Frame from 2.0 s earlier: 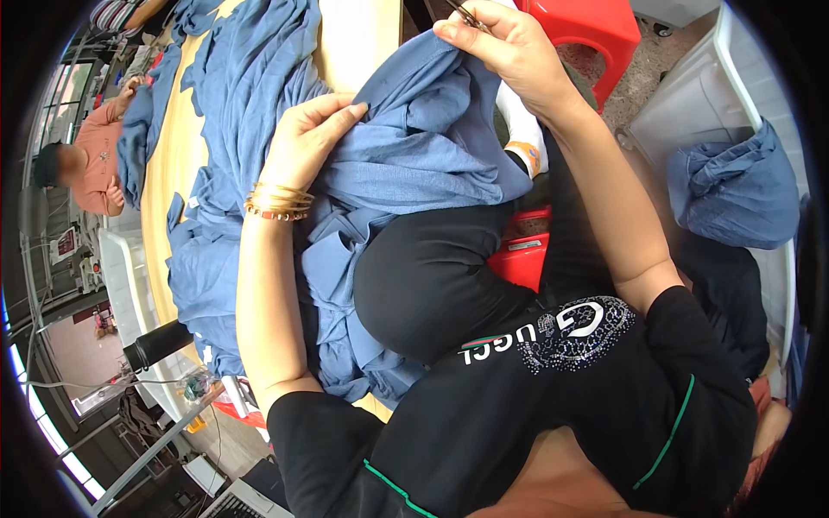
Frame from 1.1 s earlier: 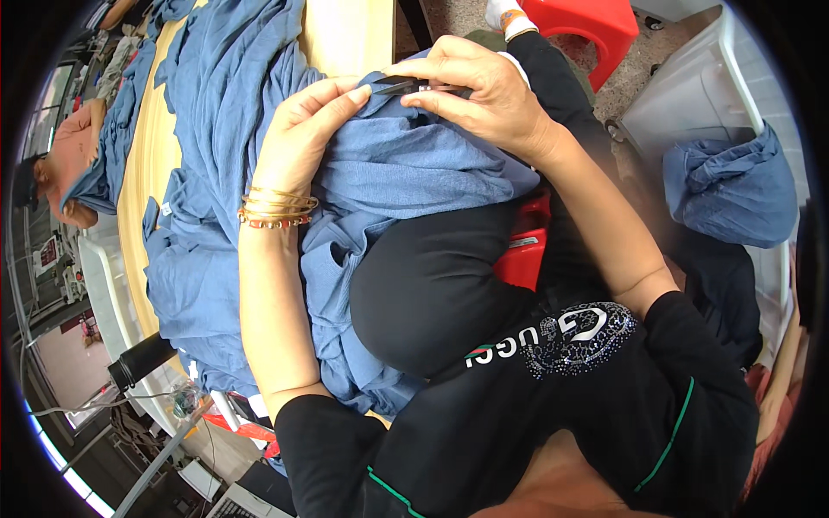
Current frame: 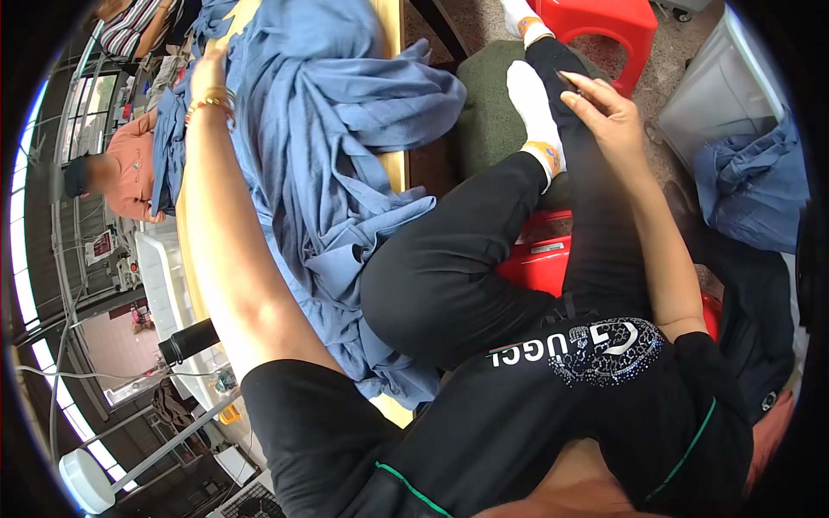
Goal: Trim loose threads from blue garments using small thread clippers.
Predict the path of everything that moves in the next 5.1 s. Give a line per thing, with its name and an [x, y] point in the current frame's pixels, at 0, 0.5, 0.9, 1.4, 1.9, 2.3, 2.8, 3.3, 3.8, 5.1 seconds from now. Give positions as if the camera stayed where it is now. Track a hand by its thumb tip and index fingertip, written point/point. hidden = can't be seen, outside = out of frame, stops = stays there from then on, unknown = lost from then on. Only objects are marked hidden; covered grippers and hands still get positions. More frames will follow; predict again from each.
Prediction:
small black thread clippers: [579, 89] [555, 122] [565, 123] [570, 113] [566, 119] [567, 121] [565, 124] [547, 133] [514, 121] [468, 93]
blue knit garment: [376, 104] [376, 104] [376, 104] [376, 104] [376, 104] [457, 85] [439, 118] [442, 144] [363, 132] [384, 159]
blue knit garment: [278, 136] [330, 113] [320, 112] [288, 216] [263, 259] stops
left hand: [267, 28]/[258, 34] [335, 42]/[281, 43] [273, 56]/[252, 64] [179, 255]/[178, 248] [408, 83]/[418, 54] [396, 101]/[406, 93] [406, 138]/[390, 133] [443, 125]/[447, 112] [436, 118]/[435, 117] [430, 81]/[436, 70]
right hand: [586, 100]/[582, 78] [546, 136]/[543, 113] [557, 136]/[553, 113] [560, 125]/[555, 106] [562, 129]/[557, 111] [562, 133]/[557, 113] [558, 135]/[554, 115] [537, 143]/[532, 121] [503, 135]/[496, 108] [469, 103]/[453, 81]

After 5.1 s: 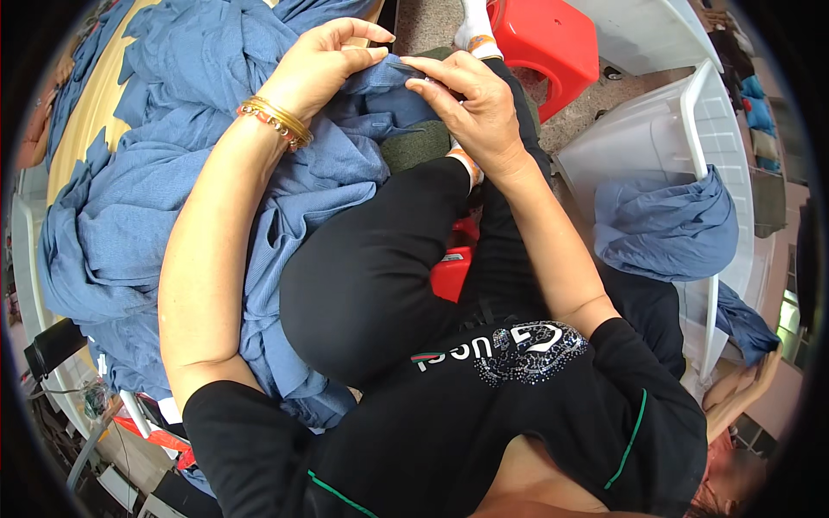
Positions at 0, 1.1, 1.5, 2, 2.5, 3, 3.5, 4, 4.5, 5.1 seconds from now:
small black thread clippers: [422, 76] [375, 13] [363, 16] [368, 15] [366, 16] outside [398, 9] [361, 51] [341, 53] [343, 53]
blue knit garment: [311, 136] [299, 121] [300, 121] [303, 123] [304, 125] [319, 127] [316, 120] [317, 125] [311, 126] [311, 131]
left hand: [384, 50]/[391, 40] [315, 19]/[325, 23] [319, 25]/[335, 25] [324, 26]/[336, 29] [329, 27]/[338, 31] [310, 38]/[308, 29] [304, 44]/[318, 37] [307, 48]/[321, 39] [294, 51]/[320, 34] [295, 53]/[321, 36]
right hand: [417, 89]/[410, 58] [371, 30]/outside [355, 35]/[347, 3] [366, 32]/[355, 0] [358, 33]/[352, 3] [364, 11]/[375, 19] [368, 21]/[378, 29] [348, 68]/[342, 32] [339, 69]/[336, 38] [345, 66]/[338, 43]

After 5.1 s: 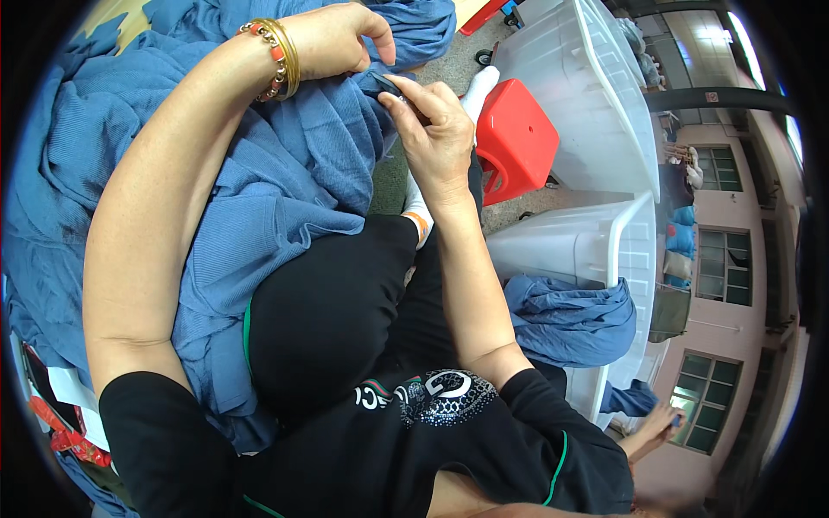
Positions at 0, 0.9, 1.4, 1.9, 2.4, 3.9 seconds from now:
small black thread clippers: [394, 89] [469, 200] [459, 200] [455, 202] [442, 203] [480, 224]
blue knit garment: [315, 140] outside outside [276, 4] [208, 26] [208, 26]
blue knit garment: [58, 207] [58, 207] [58, 207] [58, 207] [58, 207] [265, 255]
left hand: [354, 63]/[382, 62] outside [345, 70]/[371, 68] unknown
right hand: [389, 101]/[396, 79] [464, 208]/[469, 192] [451, 208]/[460, 190] [448, 209]/[456, 193] [437, 210]/[445, 192] [477, 228]/[473, 212]

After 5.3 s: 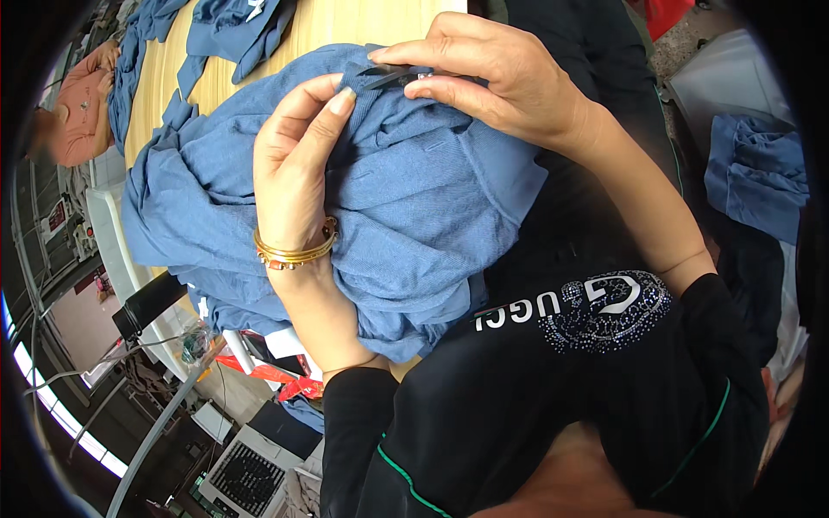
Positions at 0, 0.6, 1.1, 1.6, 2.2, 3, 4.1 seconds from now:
small black thread clippers: [404, 76] [411, 56] [390, 113] [387, 121] [353, 133] [369, 114] [307, 124]
blue knit garment: [389, 175] [383, 171] [380, 184] [366, 203] [361, 207] [348, 212] [329, 218]
left hand: [343, 101]/[345, 77] [338, 115]/[332, 97] [336, 157]/[328, 144] [281, 145]/[282, 132] [282, 134]/[276, 104] [279, 137]/[276, 106] [248, 150]/[277, 142]
right hand: [422, 83]/[389, 45] [435, 75]/[402, 33] [416, 123]/[370, 69] [413, 138]/[360, 97] [382, 141]/[328, 113] [352, 153]/[333, 128] [331, 143]/[278, 110]

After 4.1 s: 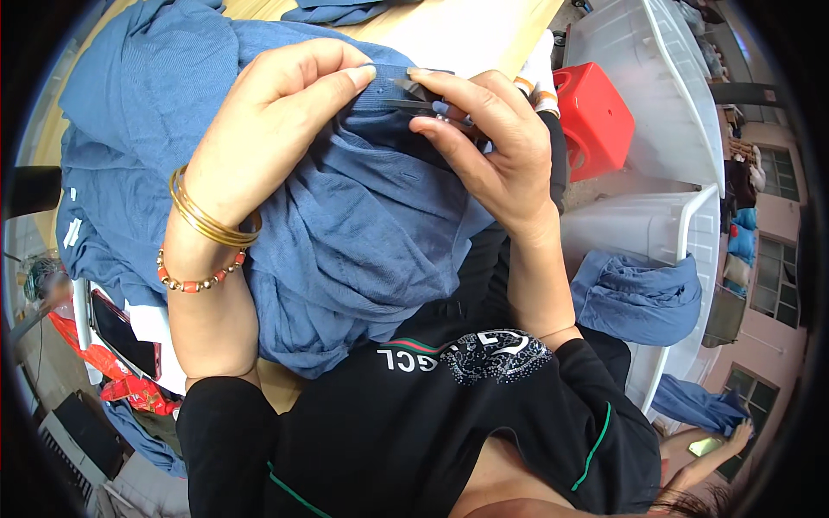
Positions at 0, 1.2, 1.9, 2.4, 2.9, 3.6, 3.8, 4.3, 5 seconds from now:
small black thread clippers: [425, 102] [424, 103] [399, 108] [585, 167] [602, 185] [558, 243] [541, 329] [519, 261] [502, 205]
blue knit garment: [350, 188] [357, 182] [359, 180] [400, 151] outside outside stops
blue knit garment: hidden hidden hidden [371, 306] [371, 306] [404, 173] [387, 221] [411, 213] [417, 213]
left hand: [369, 73]/[374, 91] [364, 75]/[373, 92] [363, 91]/[368, 94] [362, 125]/[385, 102] unknown
right hand: [418, 130]/[423, 74] [426, 122]/[427, 86] [410, 129]/[414, 93] [582, 182]/[588, 161] [605, 214]/[618, 198] [528, 253]/[534, 246] [533, 345]/[532, 329] [504, 296]/[499, 252] [494, 218]/[515, 183]

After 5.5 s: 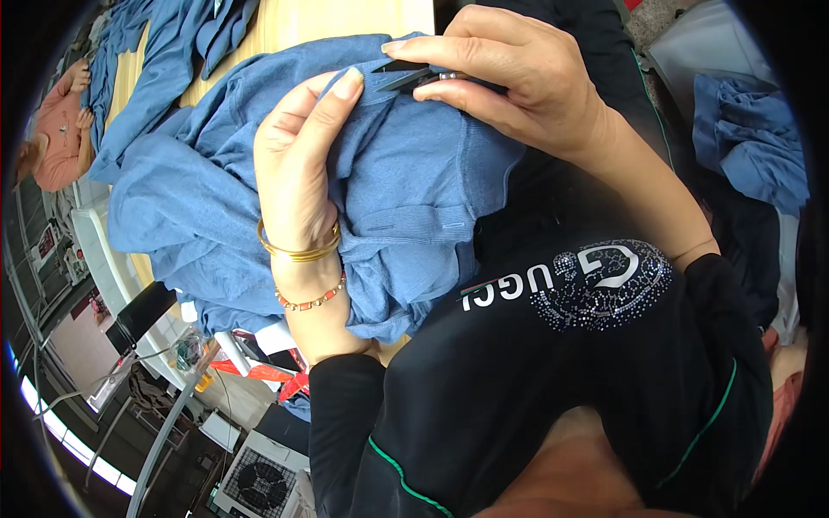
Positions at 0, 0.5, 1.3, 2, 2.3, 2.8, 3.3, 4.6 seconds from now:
small black thread clippers: [417, 75] [417, 60] [421, 148] [412, 141] [404, 141] [382, 163] [328, 188] [595, 22]
blue knit garment: [382, 162] [382, 163] [374, 196] [381, 188] [378, 190] [358, 204] [342, 211] [173, 38]
left hand: [345, 85]/[359, 70] [341, 92]/[364, 77] [364, 159]/[372, 98] [363, 137]/[366, 85] [361, 136]/[363, 88] [302, 181]/[302, 127] [303, 167]/[302, 105] unknown
right hand: [446, 84]/[415, 41] [436, 69]/[418, 34] [444, 162]/[405, 113] [425, 135]/[399, 98] [424, 136]/[401, 103] [399, 183]/[346, 151] [347, 170]/[312, 173] [582, 39]/[574, 1]

